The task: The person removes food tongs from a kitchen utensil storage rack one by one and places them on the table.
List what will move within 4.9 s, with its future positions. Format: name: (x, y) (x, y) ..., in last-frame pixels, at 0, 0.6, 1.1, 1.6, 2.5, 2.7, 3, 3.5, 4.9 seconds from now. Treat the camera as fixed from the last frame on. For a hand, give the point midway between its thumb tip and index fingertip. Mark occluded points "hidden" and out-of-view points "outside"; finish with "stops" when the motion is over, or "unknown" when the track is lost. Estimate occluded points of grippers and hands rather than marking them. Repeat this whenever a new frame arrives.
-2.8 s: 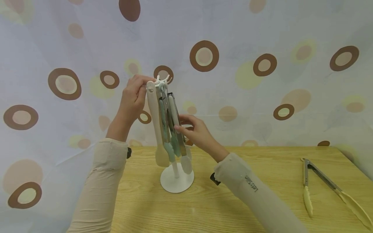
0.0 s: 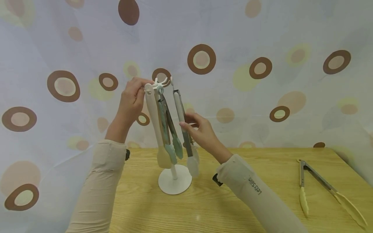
steel tongs with white tips: (185, 131) (192, 129) (202, 129) (211, 131) (232, 144) (234, 147) (237, 150) (245, 152) (257, 165)
right hand: (185, 119) (193, 118) (202, 117) (212, 117) (232, 125) (234, 127) (237, 130) (244, 132) (252, 144)

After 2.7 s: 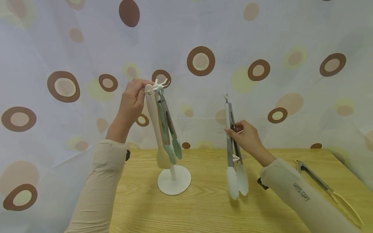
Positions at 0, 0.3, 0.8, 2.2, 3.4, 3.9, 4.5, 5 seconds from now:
steel tongs with white tips: (233, 148) (236, 150) (244, 152) (256, 166) (261, 175) (262, 177) (267, 179) (271, 183)
right hand: (233, 128) (236, 131) (243, 133) (251, 145) (257, 154) (257, 157) (261, 160) (264, 163)

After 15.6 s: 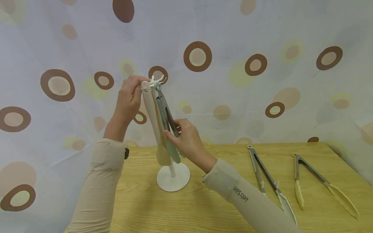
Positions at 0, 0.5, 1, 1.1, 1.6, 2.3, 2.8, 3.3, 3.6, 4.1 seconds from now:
steel tongs with teal tips: (168, 124) (169, 123) (169, 122) (170, 121) (181, 119) (201, 122) (208, 129) (214, 136) (216, 140) (221, 149)
right hand: (173, 127) (174, 127) (175, 126) (176, 126) (184, 124) (202, 123) (210, 129) (216, 136) (218, 140) (223, 147)

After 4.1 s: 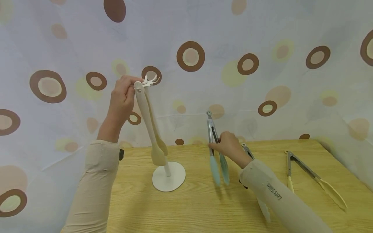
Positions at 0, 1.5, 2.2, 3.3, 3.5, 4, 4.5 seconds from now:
steel tongs with teal tips: (215, 148) (230, 171) (230, 173) (233, 175) stops
right hand: (217, 146) (229, 165) (229, 167) stops

